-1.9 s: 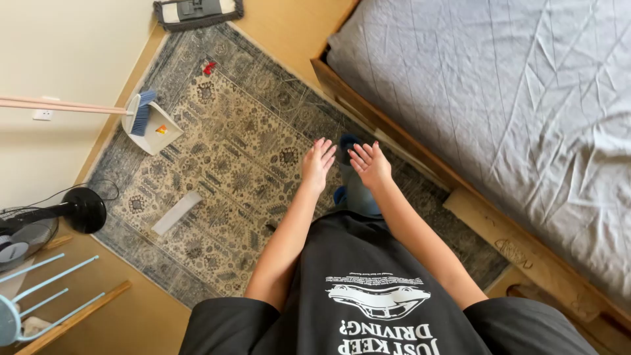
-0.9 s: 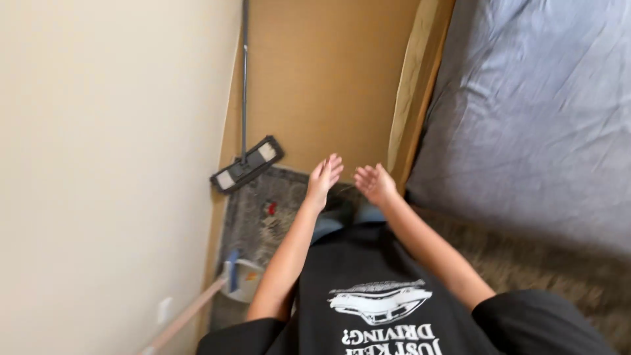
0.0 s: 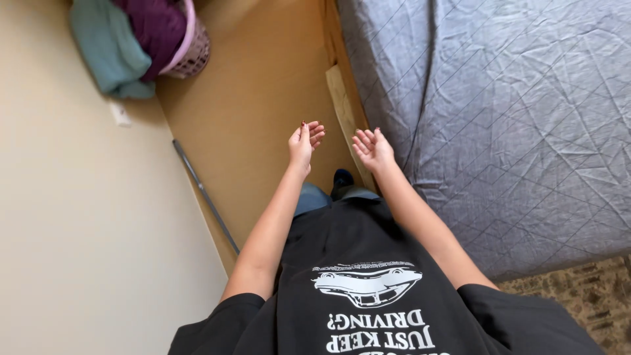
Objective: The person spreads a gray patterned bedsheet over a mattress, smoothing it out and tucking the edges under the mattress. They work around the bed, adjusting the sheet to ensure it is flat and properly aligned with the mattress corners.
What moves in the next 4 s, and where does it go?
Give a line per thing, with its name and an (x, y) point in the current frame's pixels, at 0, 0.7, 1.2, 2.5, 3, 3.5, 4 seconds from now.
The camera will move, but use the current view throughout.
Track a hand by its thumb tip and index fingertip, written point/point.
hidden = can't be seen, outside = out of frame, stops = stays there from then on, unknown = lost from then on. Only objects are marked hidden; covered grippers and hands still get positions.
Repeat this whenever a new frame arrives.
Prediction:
gray patterned bedsheet: (513, 123) (513, 123) (389, 82) (424, 58) (429, 48) (429, 38) (423, 45)
left hand: (303, 123)/(317, 123) (320, 18)/(321, 33) (363, 2)/(349, 24) outside outside outside outside
right hand: (379, 129)/(365, 129) (376, 132)/(360, 130) (386, 131)/(375, 131) (366, 103)/(342, 103) (376, 71)/(356, 67) (354, 57)/(334, 59) (346, 66)/(327, 64)

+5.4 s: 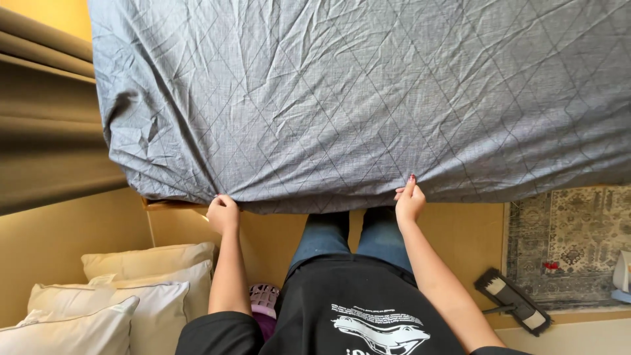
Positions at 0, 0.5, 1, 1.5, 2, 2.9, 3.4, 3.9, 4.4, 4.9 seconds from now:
gray patterned bedsheet: (355, 99) (356, 100) (361, 64) stops
left hand: (223, 195)/(226, 201) (248, 204)/(262, 210) (275, 198)/(291, 202) (160, 219)/(178, 223) (128, 189)/(140, 197) (74, 145)/(85, 158) (80, 93)/(93, 109) (89, 22)/(97, 44) outside outside
right hand: (412, 177)/(399, 192) (406, 201)/(386, 212) (375, 171)/(362, 185) (234, 180)/(233, 188) (181, 175)/(181, 183) (125, 157)/(125, 161) (135, 142)/(134, 142) (103, 73)/(101, 78) (64, 0)/(69, 4) outside

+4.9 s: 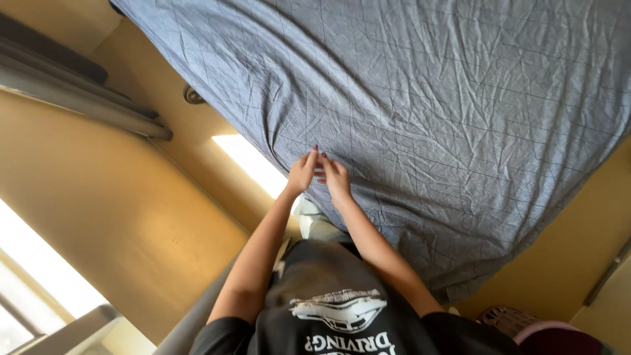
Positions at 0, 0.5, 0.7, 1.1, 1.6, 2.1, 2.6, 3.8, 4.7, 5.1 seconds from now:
gray patterned bedsheet: (414, 108) (414, 108) (414, 108) (321, 28) (324, 16) (326, 34) (339, 50) (349, 39) (335, 54) (342, 71)
left hand: (314, 151)/(319, 160) (277, 119)/(282, 130) (255, 87)/(249, 100) (249, 62)/(248, 79) (226, 80)/(224, 91) (223, 76)/(233, 98) (224, 83)/(227, 103) (219, 81)/(224, 100) (205, 82)/(213, 101) (188, 82)/(200, 97)
right hand: (325, 159)/(317, 161) (297, 126)/(290, 134) (303, 111)/(282, 137) (320, 123)/(303, 130) (299, 130)/(287, 145) (312, 172)/(287, 174) (326, 191)/(306, 196) (309, 197)/(293, 204) (292, 156)/(276, 160) (268, 160)/(256, 165)

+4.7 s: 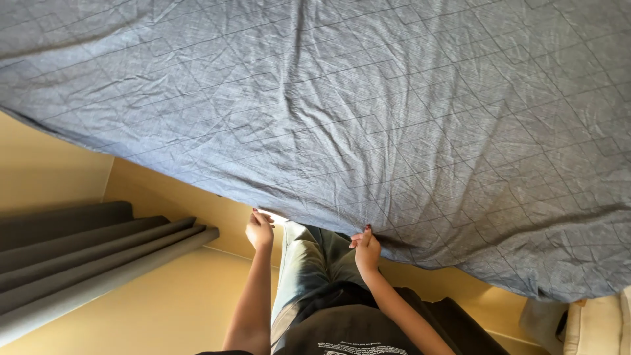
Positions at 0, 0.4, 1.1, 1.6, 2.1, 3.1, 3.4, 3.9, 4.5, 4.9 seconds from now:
gray patterned bedsheet: (355, 113) (341, 97) (341, 97) (341, 97) (279, 61) (234, 46) (234, 39) (224, 52) (225, 49) (213, 48)
left hand: (255, 209)/(268, 219) (239, 217)/(255, 222) (128, 197)/(150, 201) (135, 151)/(154, 158) (111, 124)/(116, 135) (60, 97)/(67, 112) (68, 100)/(71, 124) (53, 103)/(65, 122) (41, 104)/(55, 119) (6, 74)/(13, 95)
right hand: (367, 228)/(352, 238) (345, 243)/(335, 250) (236, 180)/(232, 183) (231, 183)/(205, 197) (243, 172)/(221, 180) (214, 171)/(203, 186) (214, 167)/(205, 179) (203, 161)/(191, 178) (203, 173)/(193, 188) (181, 152)/(176, 169)

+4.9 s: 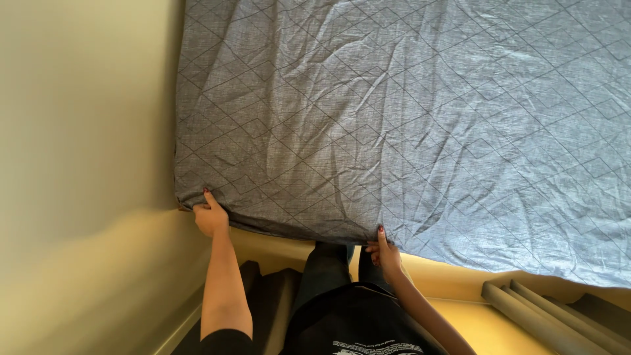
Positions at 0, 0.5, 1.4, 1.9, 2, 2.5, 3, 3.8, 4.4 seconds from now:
gray patterned bedsheet: (404, 123) (396, 117) (375, 112) (347, 107) (343, 105) (348, 100) (361, 101) (371, 102) (398, 105)
left hand: (206, 192)/(210, 208) (193, 203)/(195, 211) (166, 159)/(156, 170) (187, 143)/(188, 154) (187, 143)/(189, 152) (183, 147)/(190, 156) (188, 110)/(200, 115) (185, 122)/(188, 126) (200, 82)/(168, 82)
right hand: (382, 230)/(369, 244) (381, 237)/(374, 255) (362, 208)/(360, 228) (289, 195)/(288, 211) (289, 195)/(289, 213) (288, 192)/(291, 212) (284, 191)/(293, 216) (318, 184)/(310, 200) (386, 141)/(387, 163)

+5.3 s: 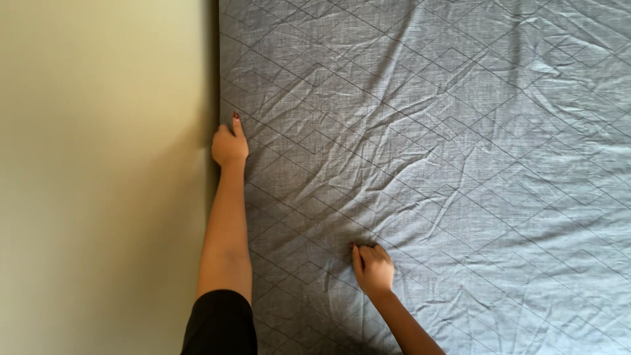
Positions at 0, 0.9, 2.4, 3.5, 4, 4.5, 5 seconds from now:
gray patterned bedsheet: (429, 168) (428, 155) (428, 111) (439, 133) (426, 218) (429, 235) (410, 240)
left hand: (238, 120)/(224, 134) (215, 89)/(206, 104) (229, 104)/(221, 98) (232, 215)/(234, 212) (245, 326)/(242, 325) (254, 322)/(260, 322) (265, 337)/(283, 339)
right hand: (355, 248)/(360, 259) (376, 198)/(378, 212) (378, 191)/(378, 195) (387, 181)/(391, 190) (409, 299)/(417, 310) (475, 349)/(448, 353) (406, 341)/(403, 347)

